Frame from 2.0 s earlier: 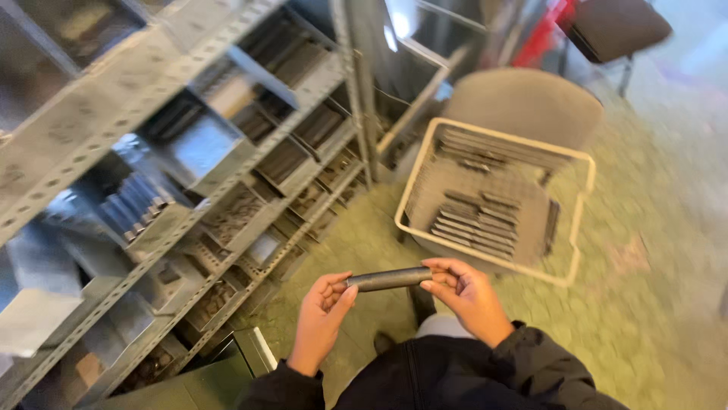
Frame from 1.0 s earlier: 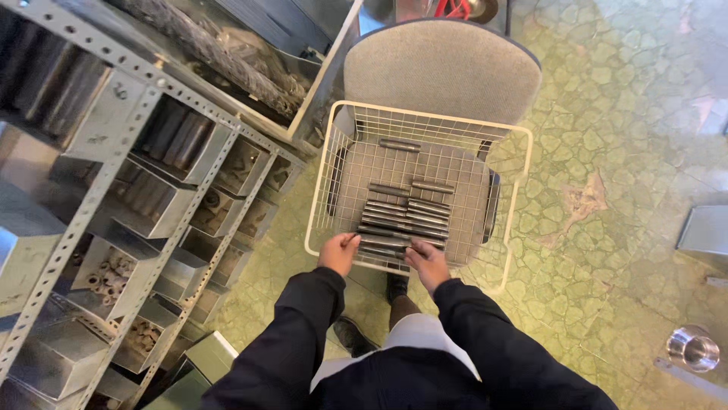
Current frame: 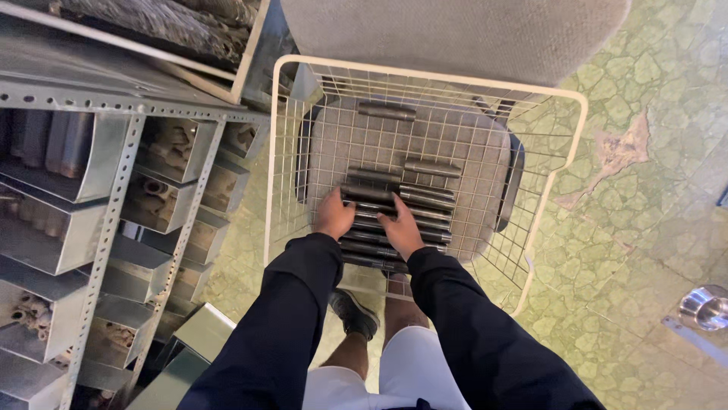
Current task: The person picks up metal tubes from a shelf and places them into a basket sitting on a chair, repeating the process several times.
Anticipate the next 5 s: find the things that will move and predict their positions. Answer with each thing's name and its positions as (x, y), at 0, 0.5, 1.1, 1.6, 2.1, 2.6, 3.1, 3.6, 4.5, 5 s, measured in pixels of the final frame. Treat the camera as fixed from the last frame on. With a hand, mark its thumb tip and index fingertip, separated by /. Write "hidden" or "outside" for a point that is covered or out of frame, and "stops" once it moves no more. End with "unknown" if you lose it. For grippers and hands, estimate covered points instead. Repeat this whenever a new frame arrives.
left hand: (353, 201)/(338, 188) (358, 206)/(348, 186) (294, 312)/(284, 277) outside outside outside outside outside outside outside
right hand: (377, 214)/(393, 196) (374, 225)/(381, 205) (388, 287)/(398, 245) outside outside outside outside outside outside outside

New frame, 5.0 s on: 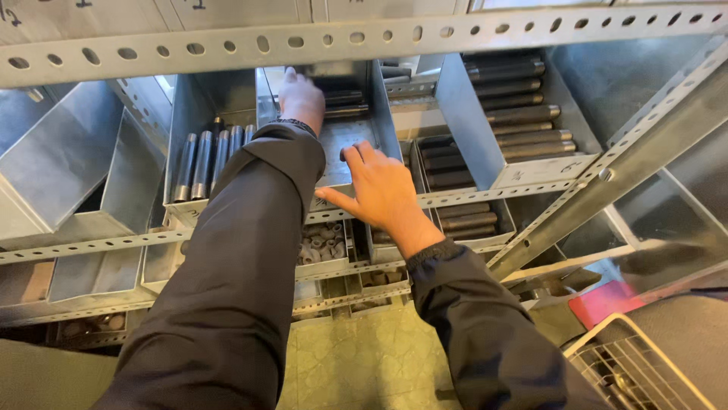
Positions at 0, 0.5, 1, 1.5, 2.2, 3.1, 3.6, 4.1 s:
dark metal tube: (334, 98) (334, 106) (328, 90) (322, 142) outside outside outside outside
left hand: (318, 106)/(314, 93) (318, 105)/(315, 105) (308, 91)/(307, 95) (293, 174)/(282, 151) outside/(275, 381) outside outside outside
right hand: (318, 191)/(351, 160) (318, 194)/(346, 159) (315, 210)/(350, 164) (359, 171)/(384, 143) (476, 394)/(456, 348) outside outside outside

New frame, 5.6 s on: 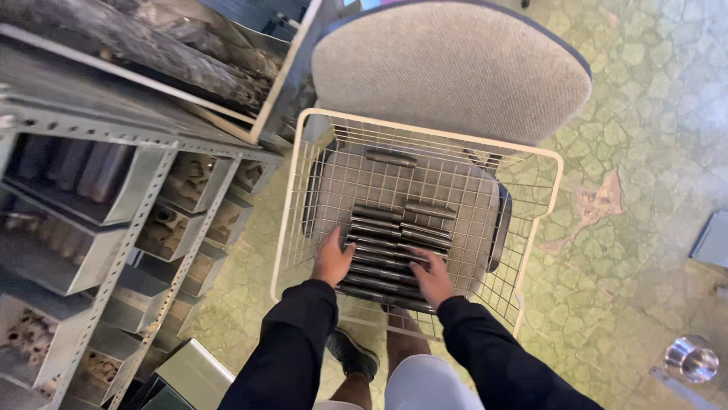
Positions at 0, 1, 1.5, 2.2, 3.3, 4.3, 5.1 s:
left hand: (352, 243)/(339, 228) outside outside outside outside outside outside
right hand: (410, 264)/(413, 250) outside outside outside outside outside outside

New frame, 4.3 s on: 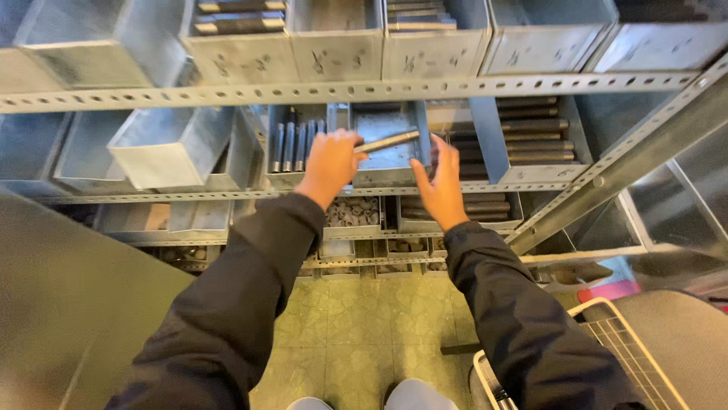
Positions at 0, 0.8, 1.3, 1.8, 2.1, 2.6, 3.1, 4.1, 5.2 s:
dark metal tube: (384, 142) (409, 290) (405, 381) outside outside outside outside outside hidden
left hand: (365, 157)/(361, 145) (364, 313)/(355, 270) (351, 386)/(355, 342) outside outside outside outside outside (458, 385)/(453, 358)
right hand: (416, 162)/(433, 137) (464, 298)/(454, 272) outside/(460, 375) outside outside outside outside outside (541, 380)/(538, 342)

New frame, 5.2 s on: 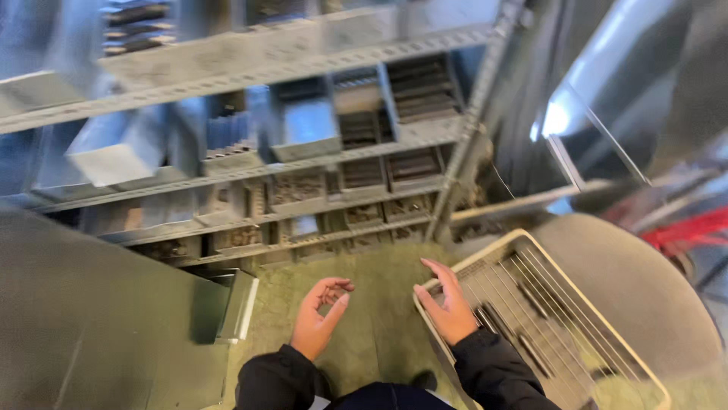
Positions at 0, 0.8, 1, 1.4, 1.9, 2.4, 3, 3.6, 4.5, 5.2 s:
dark metal tube: hidden hidden hidden hidden (289, 95) (311, 92) (310, 102) (300, 93) (288, 184) (286, 262)
left hand: (345, 295)/(349, 281) (206, 257)/(215, 237) (218, 234)/(225, 220) (280, 193)/(277, 167) (305, 172)/(294, 136) (305, 176)/(292, 139) (305, 179)/(290, 142) (304, 178)/(291, 140) (259, 203)/(263, 190) (251, 262)/(256, 286)
right hand: (418, 288)/(421, 263) (293, 251)/(305, 221) (285, 230)/(296, 203) (298, 176)/(303, 160) (307, 114)/(305, 101) (322, 97)/(323, 84) (327, 99)/(328, 99) (322, 97)/(322, 88) (319, 191)/(324, 173) (335, 267)/(334, 251)

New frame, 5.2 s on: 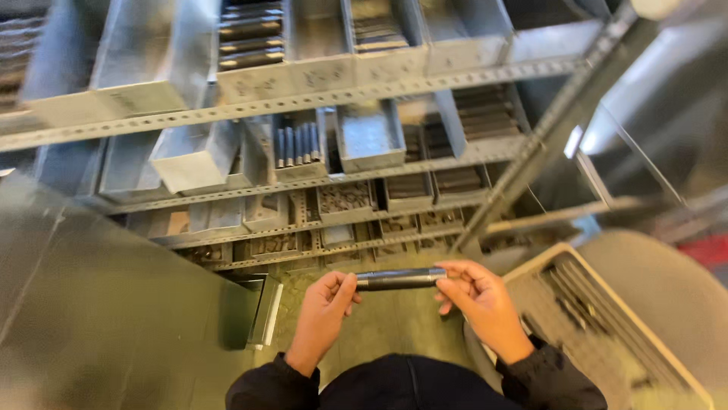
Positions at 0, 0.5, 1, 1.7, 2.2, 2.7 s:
dark metal tube: (399, 278) (449, 343) outside (561, 393) (556, 393) (566, 386)
left hand: (353, 277)/(357, 300) (407, 324)/(415, 321) (510, 396)/(508, 387) (552, 392)/(538, 368) (541, 384)/(532, 368) (567, 374)/(543, 354)
right hand: (442, 284)/(435, 268) (483, 368)/(484, 347) outside outside outside outside

